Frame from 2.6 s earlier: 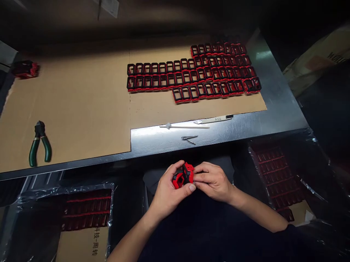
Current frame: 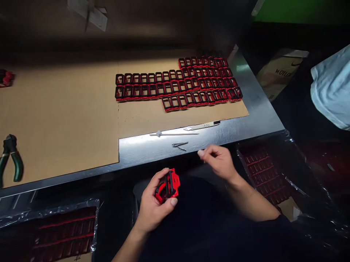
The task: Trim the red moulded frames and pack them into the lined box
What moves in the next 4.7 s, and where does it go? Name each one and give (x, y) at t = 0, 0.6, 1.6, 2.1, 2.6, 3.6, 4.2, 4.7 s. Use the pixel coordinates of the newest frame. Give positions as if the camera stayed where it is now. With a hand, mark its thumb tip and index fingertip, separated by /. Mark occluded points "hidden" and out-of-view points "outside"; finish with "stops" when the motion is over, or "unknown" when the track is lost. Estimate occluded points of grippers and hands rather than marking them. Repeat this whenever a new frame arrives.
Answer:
red and black moulded frame: (173, 183) (177, 190) (183, 192) (183, 193) (182, 194) (168, 196) (174, 196) (178, 192)
red and black moulded frame: (162, 191) (164, 201) (170, 201) (170, 201) (169, 201) (158, 203) (164, 203) (168, 199)
small metal nail clippers: (179, 146) (190, 156) (196, 193) (196, 196) (195, 199) (191, 138) stops
left hand: (175, 195)/(168, 169) (183, 205)/(171, 175) (186, 203)/(178, 176) (186, 204)/(179, 177) (185, 204)/(178, 179) (175, 217)/(161, 179) (182, 212)/(168, 182) (181, 203)/(173, 177)
right hand: (197, 152)/(202, 160) (192, 160)/(189, 153) (194, 202)/(191, 201) (195, 206)/(191, 205) (194, 207)/(189, 208) (182, 193)/(174, 190) (182, 198)/(171, 192) (185, 193)/(174, 193)

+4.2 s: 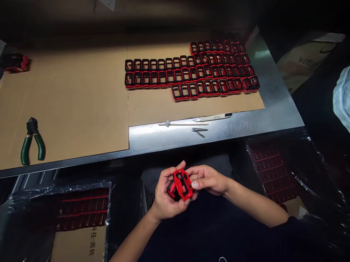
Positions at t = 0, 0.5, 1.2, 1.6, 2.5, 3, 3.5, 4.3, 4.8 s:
red and black moulded frame: (183, 184) (187, 181) (207, 165) (217, 166) (246, 166) (322, 202) (280, 181) (270, 171) (302, 206)
red and black moulded frame: (173, 190) (177, 186) (195, 175) (207, 170) (208, 173) (213, 172) (217, 170) (211, 170) (217, 169)
left hand: (191, 200)/(177, 170) (189, 191)/(183, 166) (204, 179)/(204, 163) (215, 176)/(213, 157) (215, 175)/(213, 154) unknown
right hand: (192, 187)/(179, 180) (194, 182)/(182, 181) (206, 177)/(203, 169) (217, 179)/(214, 174) (254, 170)/(246, 158) (318, 194)/(319, 197) (290, 179)/(264, 168) (275, 170)/(269, 164) (299, 203)/(301, 204)

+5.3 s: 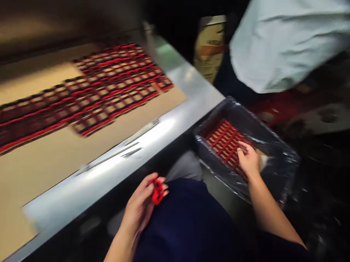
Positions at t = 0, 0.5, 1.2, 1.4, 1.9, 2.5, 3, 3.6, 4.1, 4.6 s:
red and black moulded frame: (157, 191) (92, 248) (103, 239) (101, 239) (101, 234) (98, 237) (100, 243) (106, 237) (107, 239) (112, 238)
left hand: (155, 186)/(156, 178) outside/(82, 226) (109, 254)/(100, 208) (115, 247)/(99, 209) (115, 244)/(83, 216) (116, 241)/(97, 213) (117, 244)/(83, 228) (121, 241)/(94, 221) (122, 242)/(91, 225) (127, 243)/(99, 221)
right hand: (231, 149)/(230, 145) outside/(102, 246) (115, 253)/(102, 240) (104, 239)/(101, 234) (94, 251)/(105, 241) (105, 252)/(100, 253) (120, 235)/(104, 240) (106, 255)/(112, 238) (108, 217)/(113, 223) (99, 232)/(117, 227)

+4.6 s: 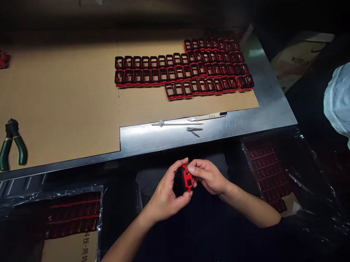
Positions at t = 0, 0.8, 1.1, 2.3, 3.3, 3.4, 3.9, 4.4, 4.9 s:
red and black moulded frame: (186, 178) (188, 176) (189, 179) (187, 178) (174, 181) (177, 180) (185, 182) (187, 181) (188, 181)
small metal nail clippers: (194, 130) (194, 130) (194, 130) (194, 130) (195, 132) (195, 131) (198, 183) stops
left hand: (187, 189)/(184, 161) (185, 185)/(187, 160) (188, 188)/(176, 164) (189, 189)/(170, 158) (179, 193)/(171, 165) (180, 192)/(174, 165) (184, 192)/(183, 164) (186, 191)/(185, 163) (188, 190)/(187, 162)
right hand: (188, 168)/(188, 173) (189, 169)/(188, 172) (195, 172)/(192, 173) (190, 170)/(181, 169) (193, 137)/(198, 130) (193, 137)/(198, 130) (199, 191)/(196, 189) (198, 194)/(196, 191) (199, 194)/(197, 192)

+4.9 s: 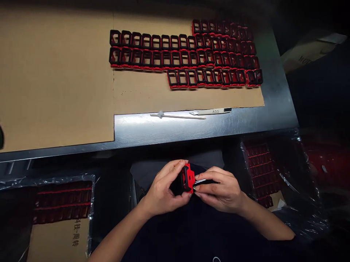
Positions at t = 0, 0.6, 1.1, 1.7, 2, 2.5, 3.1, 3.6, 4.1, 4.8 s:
red and black moulded frame: (188, 178) (188, 180) (180, 178) (169, 182) (175, 185) (180, 190) (182, 192) (183, 194) (184, 197) (185, 198)
small metal nail clippers: (200, 183) (200, 184) (191, 171) (197, 126) stops
left hand: (186, 188)/(188, 159) (187, 188)/(189, 162) (184, 192)/(177, 162) (178, 196)/(161, 166) (183, 192)/(170, 171) (186, 197)/(178, 178) (187, 200)/(181, 181) (188, 199)/(183, 182) (189, 204)/(185, 186) (189, 205)/(186, 185)
right hand: (198, 193)/(196, 191) (198, 194)/(194, 193) (198, 174)/(195, 173) (187, 175)/(180, 167) (182, 183)/(171, 180) (186, 186)/(178, 193) (188, 189)/(195, 196) (187, 190)/(196, 197) (187, 192)/(195, 199) (194, 195)/(193, 203)

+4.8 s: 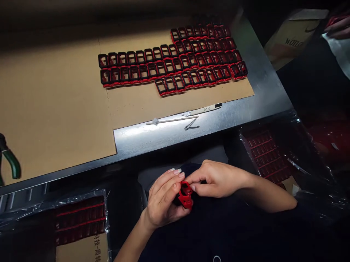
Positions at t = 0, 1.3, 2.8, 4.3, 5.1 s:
red and black moulded frame: (185, 195) (185, 192) (175, 186) (176, 183) (178, 185)
left hand: (192, 201)/(183, 182) (193, 200)/(181, 177) (184, 198)/(171, 172) (186, 196)/(172, 170) (185, 198)/(176, 170)
right hand: (194, 191)/(194, 199) (190, 191)/(186, 193) (181, 189)/(176, 184) (182, 186)/(176, 183) (183, 190)/(178, 184)

